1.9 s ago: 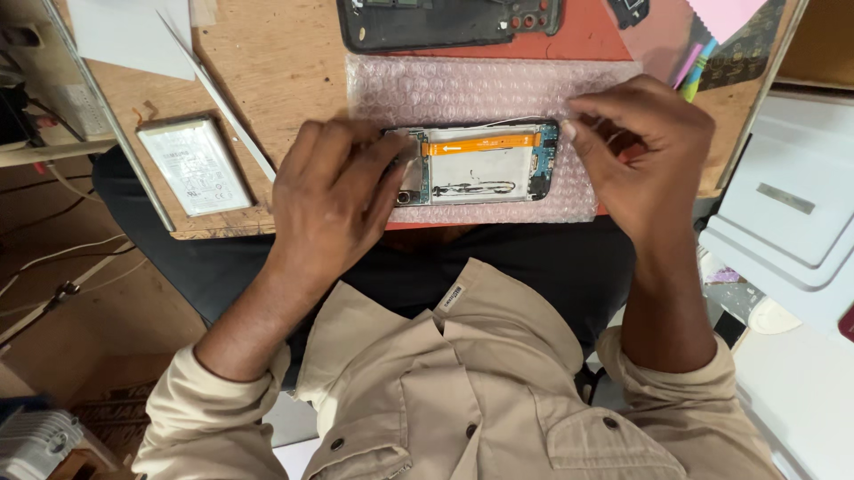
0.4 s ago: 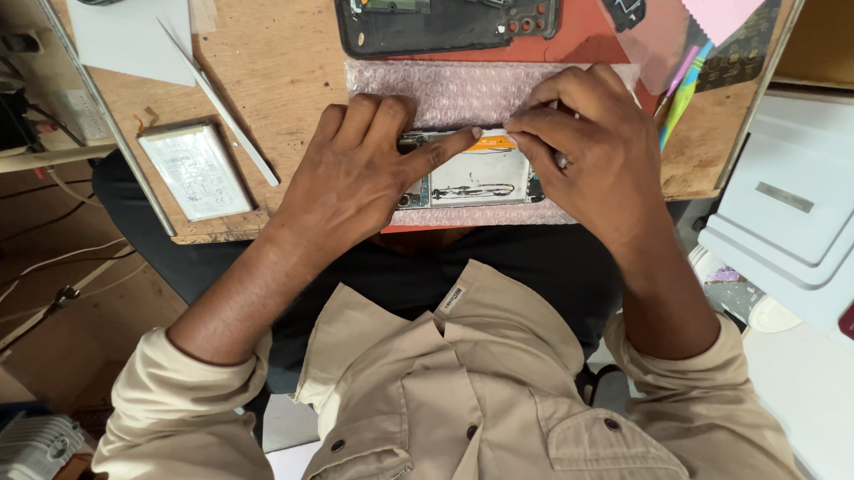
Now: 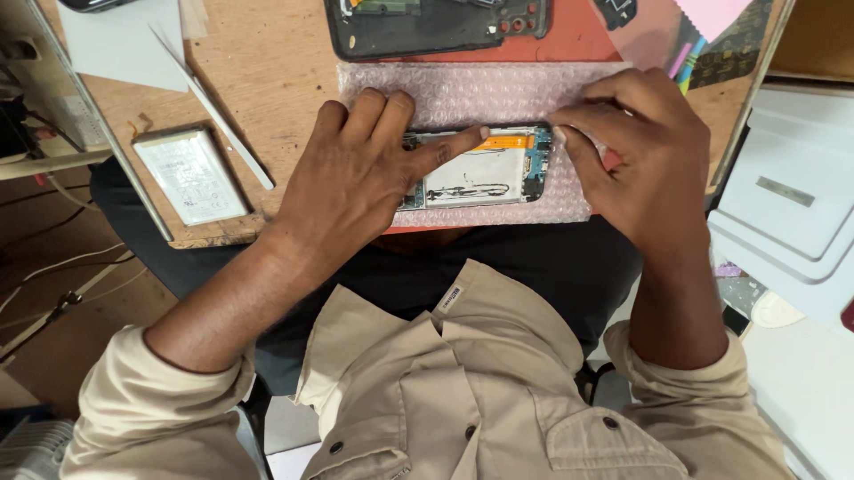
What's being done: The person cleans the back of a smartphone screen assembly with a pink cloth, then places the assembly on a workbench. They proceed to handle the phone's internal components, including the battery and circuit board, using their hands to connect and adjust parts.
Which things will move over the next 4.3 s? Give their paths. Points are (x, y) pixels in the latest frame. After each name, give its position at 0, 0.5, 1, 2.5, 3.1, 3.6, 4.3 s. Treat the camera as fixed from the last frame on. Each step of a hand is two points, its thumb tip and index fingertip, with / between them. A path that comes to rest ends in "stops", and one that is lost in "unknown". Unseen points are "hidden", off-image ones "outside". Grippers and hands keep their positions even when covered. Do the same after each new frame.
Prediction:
open smartphone assembly: (467, 167) (464, 163) (472, 161) (448, 159) stops
left hand: (417, 161)/(484, 126) (411, 153)/(491, 119) (454, 182)/(511, 116) (491, 233)/(509, 140) (493, 236)/(505, 148) (492, 237)/(517, 144) (491, 234)/(517, 141)
right hand: (561, 133)/(559, 113) (540, 154)/(549, 129) (535, 150)/(547, 132) (543, 131)/(544, 126) (539, 132)/(539, 126) (540, 131)/(538, 126) (542, 121)/(548, 124)

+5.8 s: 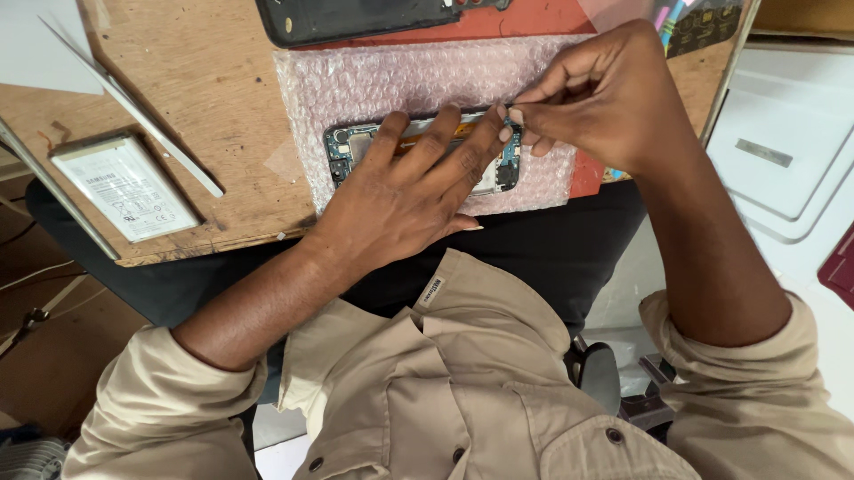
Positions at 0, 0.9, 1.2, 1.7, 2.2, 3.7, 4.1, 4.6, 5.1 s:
silver phone battery: (124, 187) (124, 187) (124, 187) (124, 187) (124, 187) (124, 187) (124, 187) (110, 210) (427, 320)
open smartphone assembly: (423, 155) (422, 158) (421, 156) (423, 153) (424, 155) (421, 174) (414, 181) (423, 166) (437, 167)
left hand: (473, 229)/(495, 131) (473, 233)/(500, 138) (476, 230)/(504, 140) (474, 219)/(495, 146) (467, 214)/(494, 155) (369, 215)/(338, 154) (57, 135)/outside (145, 216)/(33, 179) (404, 328)/(388, 315)
right hand: (519, 108)/(528, 108) (521, 113)/(525, 110) (523, 111)/(528, 105) (507, 177)/(509, 160) (507, 179)/(508, 159) (500, 155)/(503, 130) (452, 176)/(440, 162) (510, 206)/(501, 186) (439, 324)/(441, 288)

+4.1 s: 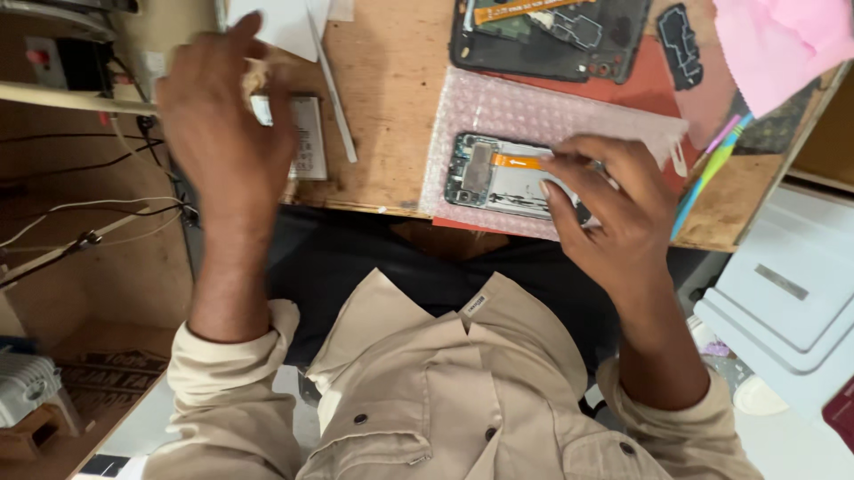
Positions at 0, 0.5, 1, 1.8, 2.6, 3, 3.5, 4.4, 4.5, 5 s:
silver phone battery: (302, 139) (273, 142) (493, 301) (574, 269) (534, 197) (540, 192) (540, 204) (574, 267) (583, 285) (551, 219)
open smartphone assembly: (520, 179) (521, 174) (533, 176) (535, 171) (533, 171) (540, 172) (538, 171) (544, 167) (544, 173) (544, 163)
orange flex cable with white arrow: (523, 163) (523, 163) (523, 163) (553, 155) (557, 158) (556, 153) (566, 154) (582, 137) (574, 147) (572, 149)
left hand: (273, 75)/(255, 24) (290, 156)/(239, 101) (472, 302)/(465, 285) (499, 163)/(512, 138) (520, 167)/(523, 144) (506, 190)/(527, 132) (514, 169)/(526, 136) (538, 149)/(555, 132) (534, 149)/(557, 131) (549, 151)/(556, 120)
right hand: (551, 182)/(551, 165) (583, 223)/(584, 201) (499, 310)/(510, 277) (544, 299)/(568, 217) (520, 221)/(514, 195) (530, 219)/(524, 191) (521, 231)/(537, 218) (600, 272)/(611, 277) (594, 288)/(608, 286) (554, 250)/(564, 242)

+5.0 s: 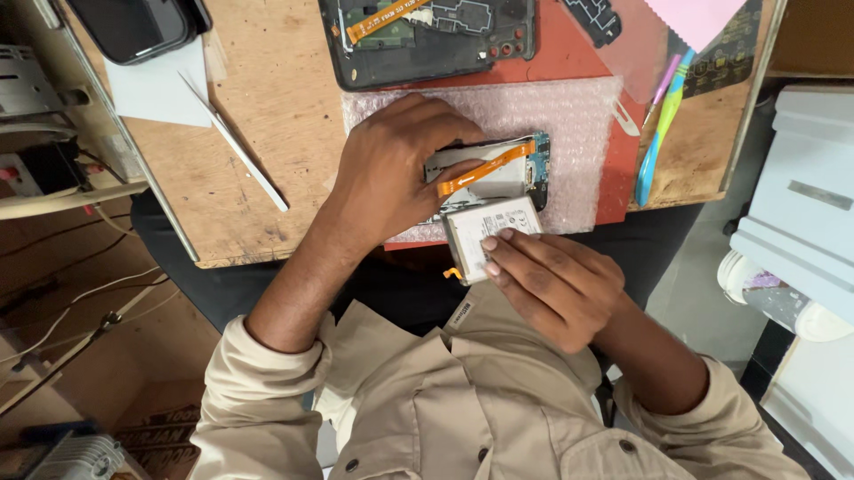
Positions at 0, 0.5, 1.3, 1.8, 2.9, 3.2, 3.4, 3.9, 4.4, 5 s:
silver phone battery: (494, 237) (501, 233) (481, 184) (478, 183) (489, 188) (483, 190) (475, 188) stops
orange flex cable with white arrow: (486, 168) (505, 176) (482, 153) (476, 154) (462, 173) stops
left hand: (474, 166)/(471, 135) (487, 176)/(475, 140) (459, 158)/(481, 141) (450, 162)/(480, 138) (479, 229)/(482, 149) (478, 241)/(472, 158) (489, 279)/(479, 199) (489, 289)/(480, 204) stops
right hand: (502, 271)/(508, 263) (507, 264)/(509, 259) (483, 224)/(468, 207) (481, 232)/(466, 211) (531, 178)/(535, 143) (538, 175)/(538, 149) (531, 160)/(527, 144) (456, 154)/(460, 146) (458, 142)/(461, 132) (453, 145)/(453, 133)

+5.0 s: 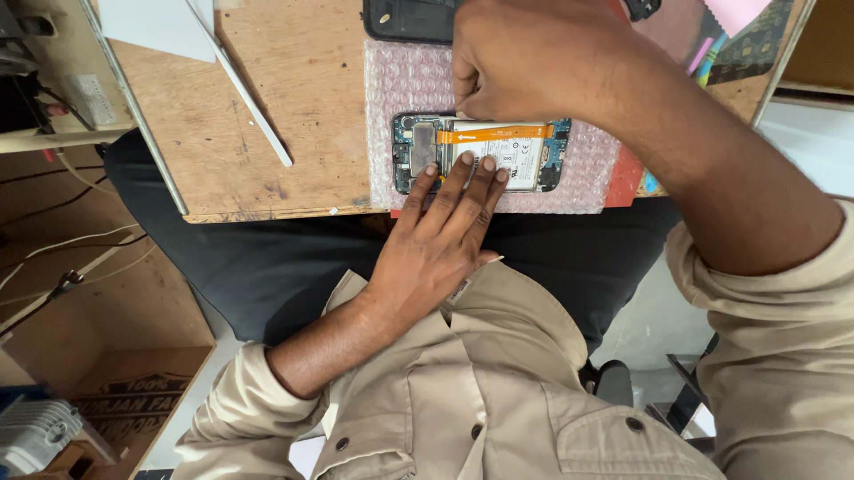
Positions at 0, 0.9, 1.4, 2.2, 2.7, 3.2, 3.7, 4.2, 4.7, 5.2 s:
left hand: (494, 260)/(500, 173) (495, 262)/(500, 174) (497, 262)/(501, 174) (495, 261)/(501, 177) (494, 258)/(498, 174) (524, 253)/(512, 181) (539, 252)/(525, 181) (537, 248)/(517, 181) (545, 246)/(547, 156) (492, 236)/(488, 163)
right hand: (478, 108)/(478, 97) (522, 114)/(526, 100) (557, 118)/(557, 102) (568, 114)/(568, 95) (557, 166)/(562, 139) (491, 148)/(481, 134) (469, 158)/(448, 141) (477, 195)/(481, 182) (510, 23)/outside outside

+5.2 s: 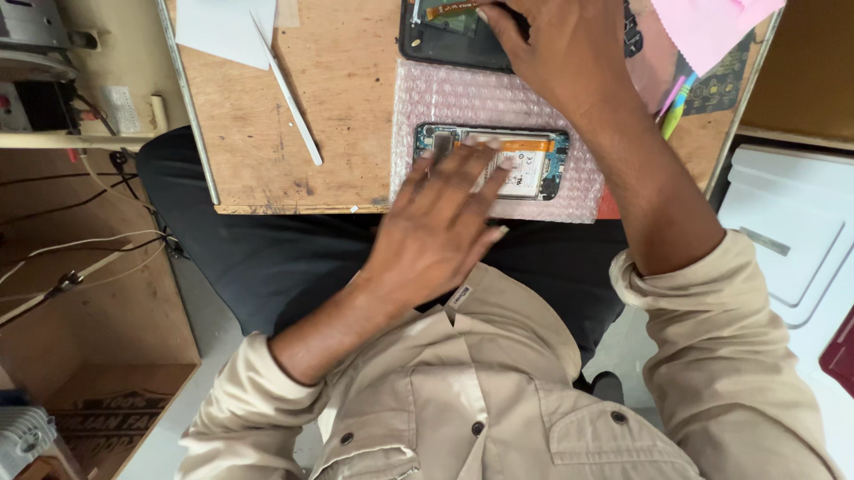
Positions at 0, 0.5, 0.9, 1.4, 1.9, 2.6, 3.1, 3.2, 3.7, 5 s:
orange flex cable with white lettering: (467, 5) (512, 148) (528, 135) (495, 200) (479, 220) (468, 163) stops
left hand: (500, 232)/(501, 164) (435, 151)/(448, 146) (461, 178)/(467, 166) (463, 215)/(465, 189) (441, 209)/(448, 222) (435, 217)/(435, 166) (444, 223)/(449, 164) (443, 222)/(449, 163) (442, 212)/(443, 164) (435, 210)/(445, 166)
right hand: (495, 18)/(499, 1) (515, 160)/(505, 152) (544, 176)/(543, 151) (515, 209)/(495, 186) (485, 235)/(468, 200) (485, 181)/(471, 166) stops

